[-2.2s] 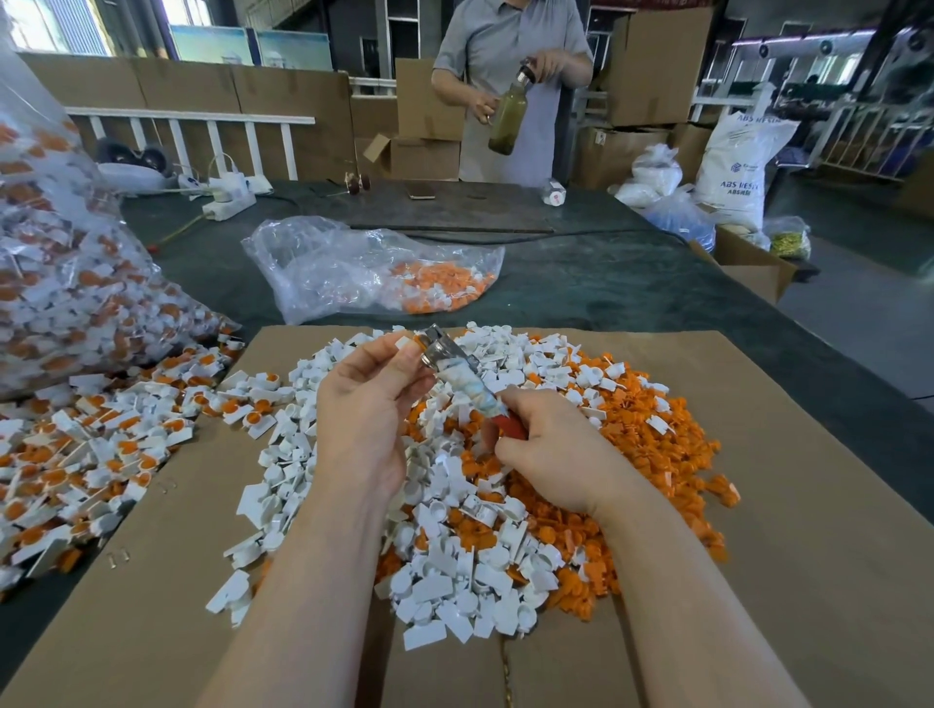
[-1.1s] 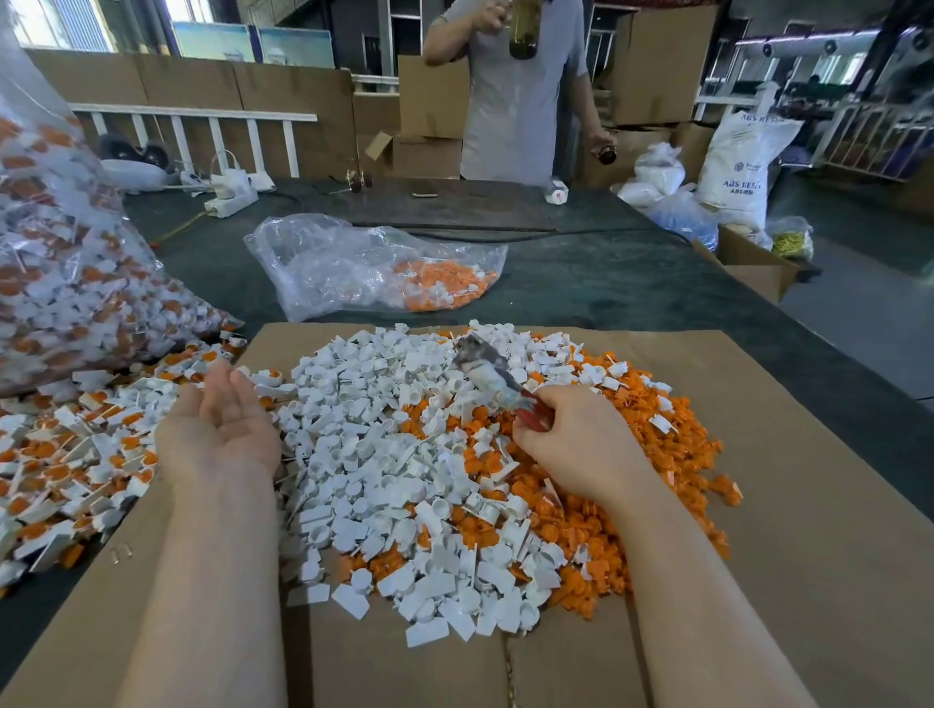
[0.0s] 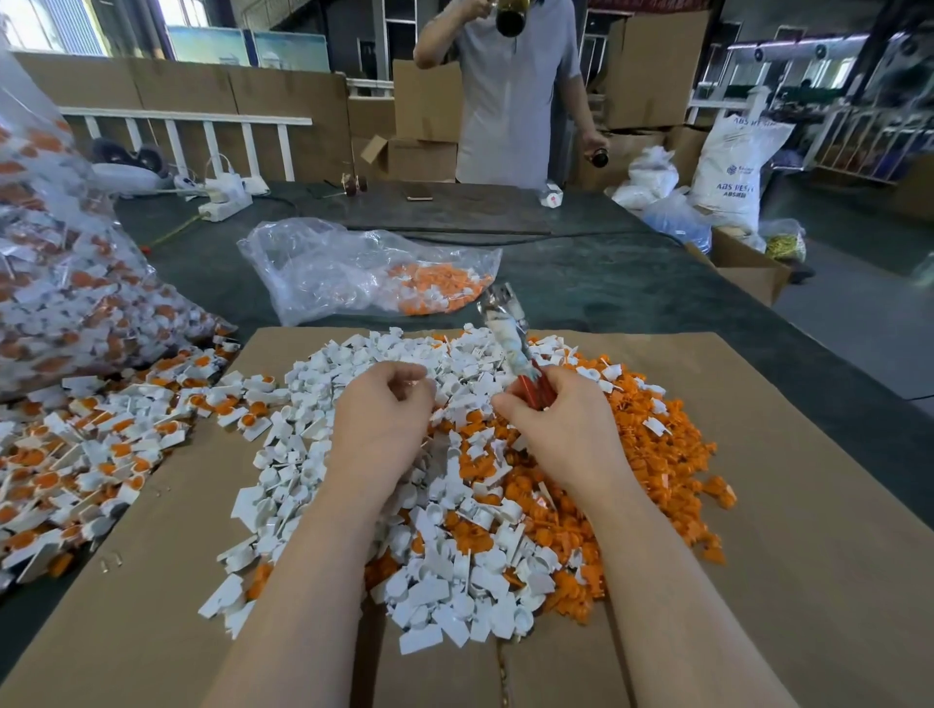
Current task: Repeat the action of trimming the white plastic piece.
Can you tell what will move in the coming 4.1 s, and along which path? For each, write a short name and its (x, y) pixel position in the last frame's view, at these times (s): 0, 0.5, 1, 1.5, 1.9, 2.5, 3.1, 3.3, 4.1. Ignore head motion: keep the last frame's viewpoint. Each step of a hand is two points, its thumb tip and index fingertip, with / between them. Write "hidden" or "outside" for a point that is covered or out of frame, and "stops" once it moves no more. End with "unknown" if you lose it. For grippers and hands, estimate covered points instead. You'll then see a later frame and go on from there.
red-handled pliers with taped grip: (515, 347) (527, 327) (526, 318) (524, 321) (516, 322) (497, 329) (514, 322) (510, 324) (522, 321)
small white plastic piece: hidden (449, 364) (467, 370) (482, 366) (484, 370) (479, 368) (476, 362) (477, 364) (470, 360)
small orange plastic insert: hidden (498, 375) (493, 367) (501, 361) (498, 365) (486, 370) (480, 363) (483, 364) (476, 361)
left hand: (425, 374)/(429, 370) (467, 373)/(453, 362) (476, 370)/(461, 371) (488, 370)/(482, 367) (498, 369)/(492, 365) (488, 364)/(479, 371) (472, 363)/(466, 366) (478, 364)/(470, 367) (467, 362)/(463, 364)
right hand: (494, 389)/(512, 401) (496, 371)/(507, 360) (496, 364)/(503, 347) (496, 364)/(507, 353) (496, 367)/(505, 359) (490, 384)/(491, 365) (489, 361)/(497, 377) (484, 360)/(502, 382) (491, 366)/(489, 378)

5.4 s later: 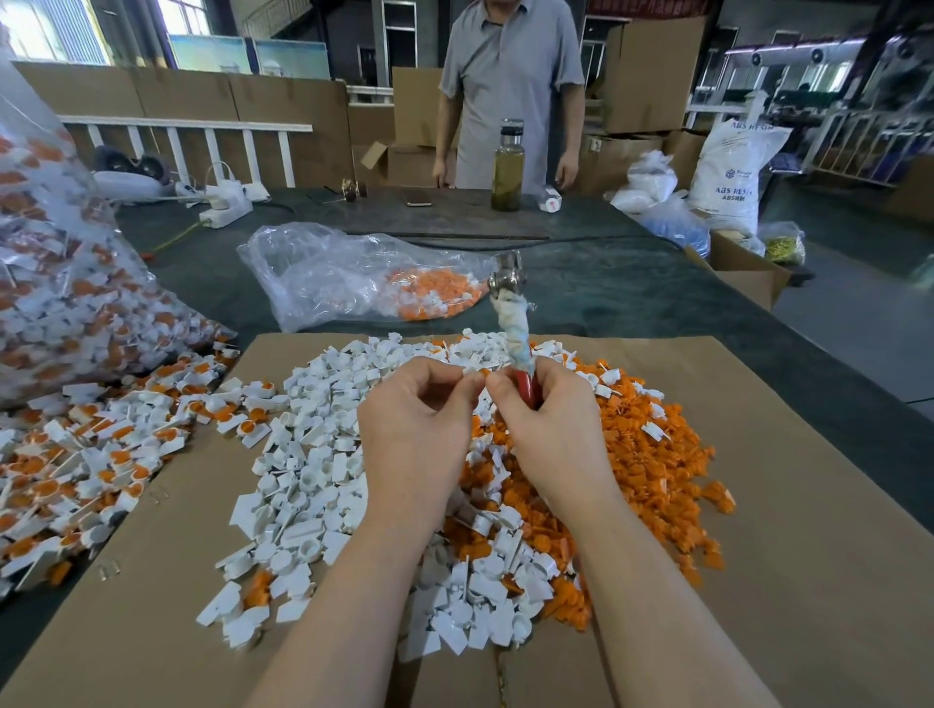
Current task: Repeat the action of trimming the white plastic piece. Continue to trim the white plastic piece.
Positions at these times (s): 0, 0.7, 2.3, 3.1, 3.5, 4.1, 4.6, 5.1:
red-handled pliers with taped grip: (517, 330) (475, 386) (521, 376) (518, 379) (517, 372) (494, 367) (516, 349) (528, 336)
small white plastic piece: (477, 374) (412, 347) hidden hidden hidden hidden hidden hidden
small orange plastic insert: (483, 374) (421, 347) hidden hidden hidden hidden hidden hidden
left hand: (480, 369)/(477, 376) (414, 351)/(413, 355) (179, 408)/(191, 390) (472, 420)/(473, 409) (466, 408)/(472, 411) (482, 396)/(489, 391) (503, 446)/(491, 435) (458, 395)/(470, 373)
right hand: (488, 368)/(499, 396) (462, 443)/(483, 432) (521, 408)/(534, 430) (518, 414)/(535, 431) (509, 407)/(524, 426) (484, 406)/(492, 404) (509, 387)/(510, 394) (506, 374)/(511, 379)

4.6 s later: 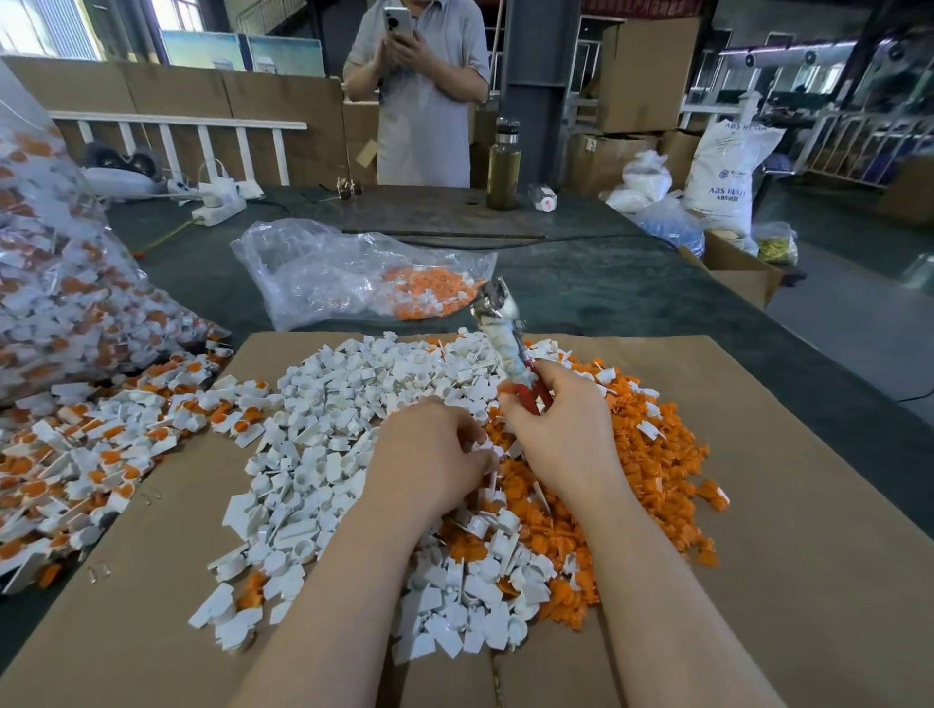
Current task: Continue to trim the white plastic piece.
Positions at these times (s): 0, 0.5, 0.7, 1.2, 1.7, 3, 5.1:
red-handled pliers with taped grip: (511, 347) (523, 335) (521, 331) (519, 329) (523, 329) (494, 338) (521, 363)
small white plastic piece: hidden (450, 387) (457, 374) (467, 373) (474, 366) (465, 372) hidden
small orange plastic insert: (506, 387) (507, 374) (502, 372) (490, 368) (491, 366) (475, 376) hidden
left hand: (498, 445)/(485, 434) (453, 394)/(464, 372) (468, 384)/(456, 373) (475, 379)/(465, 376) (483, 378)/(475, 372) (473, 371)/(464, 375) unknown
right hand: (503, 386)/(505, 393) (500, 373)/(505, 378) (494, 372)/(501, 374) (491, 366)/(503, 363) (490, 369)/(506, 362) (480, 387)/(482, 378) (514, 400)/(522, 412)

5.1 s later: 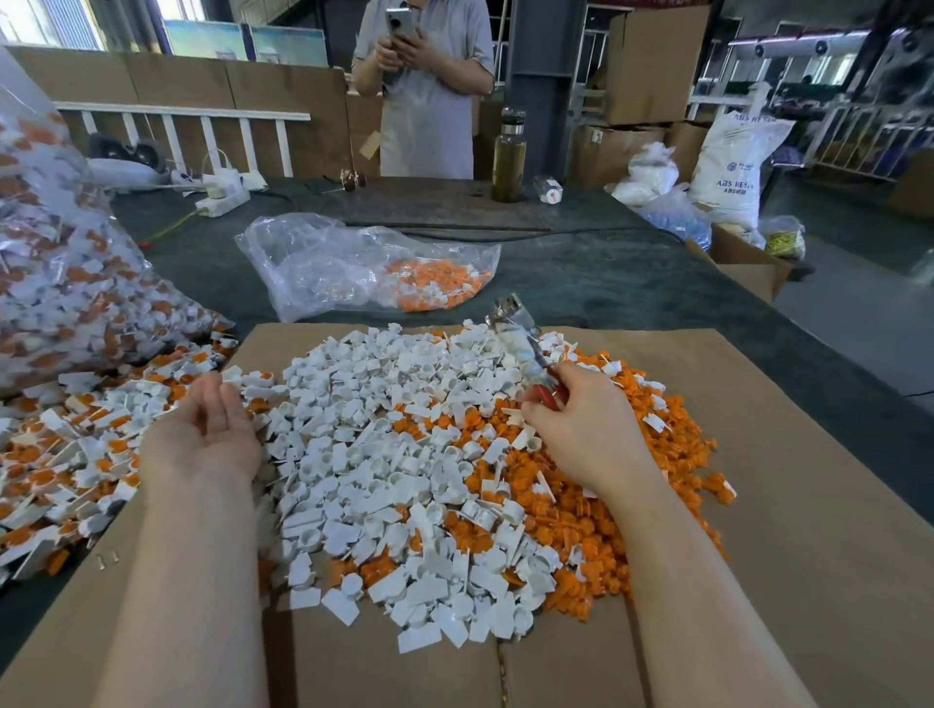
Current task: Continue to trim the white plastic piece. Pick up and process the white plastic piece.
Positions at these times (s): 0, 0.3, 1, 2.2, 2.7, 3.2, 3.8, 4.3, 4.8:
red-handled pliers with taped grip: (528, 355) (522, 357) (513, 360) (504, 362) (502, 354) (522, 338) stops
small orange plastic insert: hidden hidden hidden (482, 414) (493, 408) (517, 379) (513, 368) stops
right hand: (521, 392)/(529, 404) (521, 393)/(535, 410) (512, 400)/(523, 410) (501, 401)/(512, 414) (495, 392)/(506, 398) (513, 374)/(520, 379) (506, 370)/(510, 364) stops

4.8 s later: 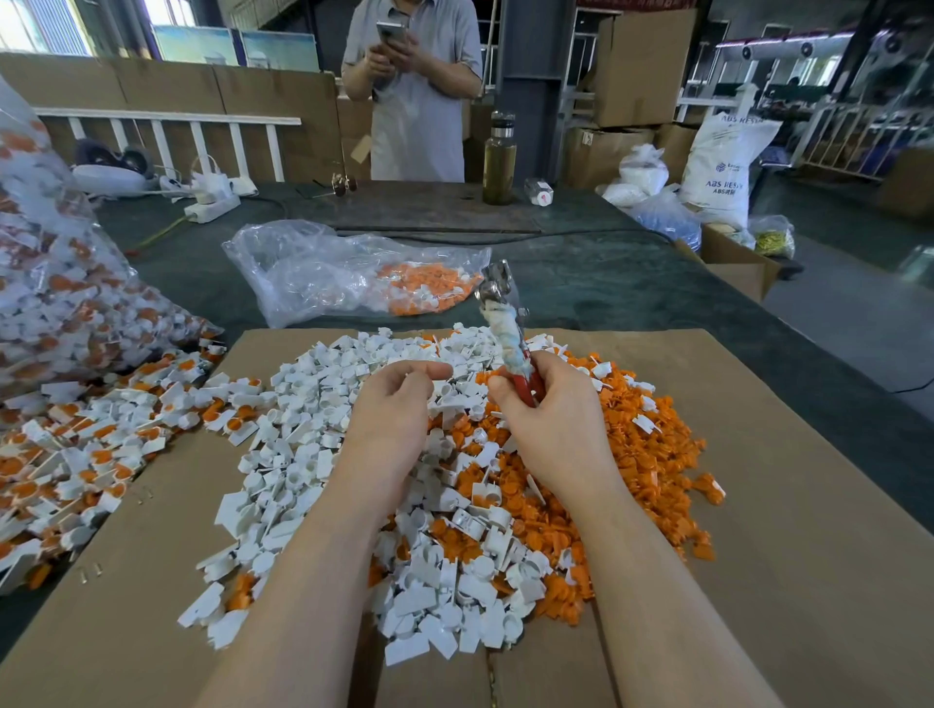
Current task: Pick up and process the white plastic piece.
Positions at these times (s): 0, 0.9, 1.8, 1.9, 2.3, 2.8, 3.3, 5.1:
red-handled pliers with taped grip: (509, 336) (510, 330) (509, 327) (511, 327) (504, 325) (492, 339) (466, 381) (515, 348)
small white plastic piece: (432, 378) (454, 367) (469, 365) (473, 366) (472, 364) (451, 362) (406, 344) hidden
small orange plastic insert: (496, 375) (492, 371) (484, 366) (486, 366) (484, 366) (462, 364) (416, 344) hidden
left hand: (418, 377)/(455, 366) (456, 371)/(448, 373) (474, 372)/(469, 362) (482, 372)/(477, 361) (482, 370)/(480, 363) (455, 362)/(448, 365) (415, 350)/(410, 348) (214, 367)/(225, 362)
right hand: (489, 371)/(497, 374) (488, 367)/(499, 369) (480, 364)/(496, 365) (483, 362)/(499, 366) (485, 366)/(490, 367) (475, 390)/(473, 378) (466, 447)/(483, 440) (510, 387)/(513, 405)

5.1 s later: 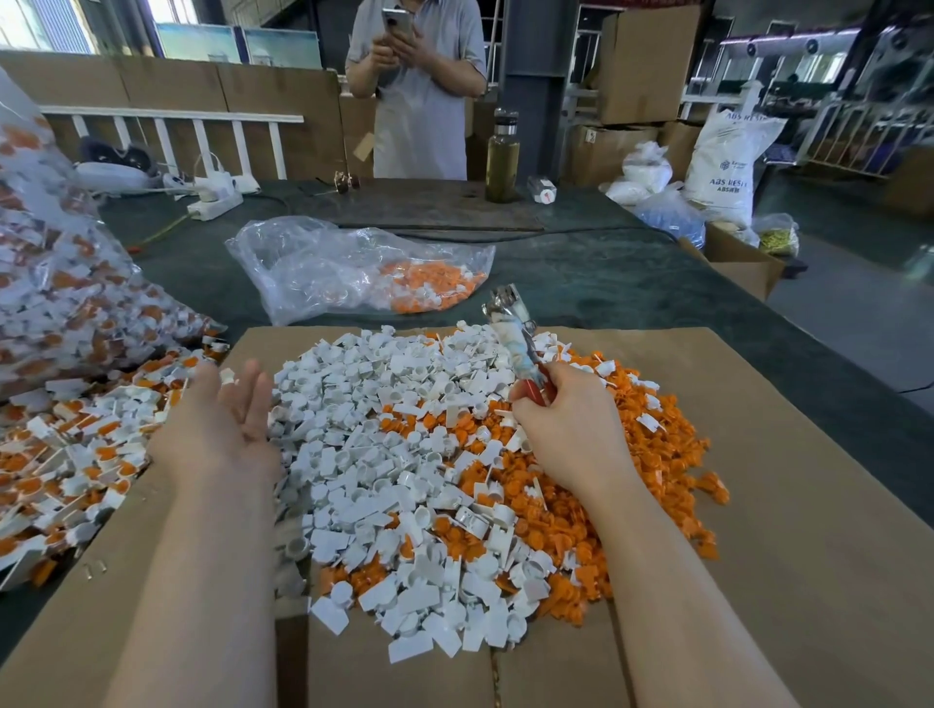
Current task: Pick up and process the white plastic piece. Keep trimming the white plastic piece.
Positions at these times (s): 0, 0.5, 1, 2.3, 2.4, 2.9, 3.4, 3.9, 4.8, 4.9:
red-handled pliers with taped grip: (520, 346) (511, 351) (501, 355) (504, 341) (507, 338) (508, 330) (509, 328) (506, 328) stops
small white plastic piece: hidden hidden hidden hidden hidden (448, 375) (447, 371) (463, 366) (480, 371) (481, 372)
small orange plastic insert: hidden hidden hidden (486, 387) (488, 384) (489, 376) stops
left hand: (218, 364)/(229, 359) (385, 416)/(394, 408) (396, 417)/(408, 415) (423, 427)/(429, 434) (432, 404)/(435, 412) (450, 388)/(470, 359) (462, 379)/(465, 366) (469, 376)/(461, 371) (484, 377)/(486, 366) (484, 378)/(486, 367)
right hand: (514, 385)/(518, 403) (507, 389)/(512, 406) (499, 396)/(507, 410) (490, 378)/(497, 381) (493, 376)/(499, 378) (492, 372)/(496, 361) stops

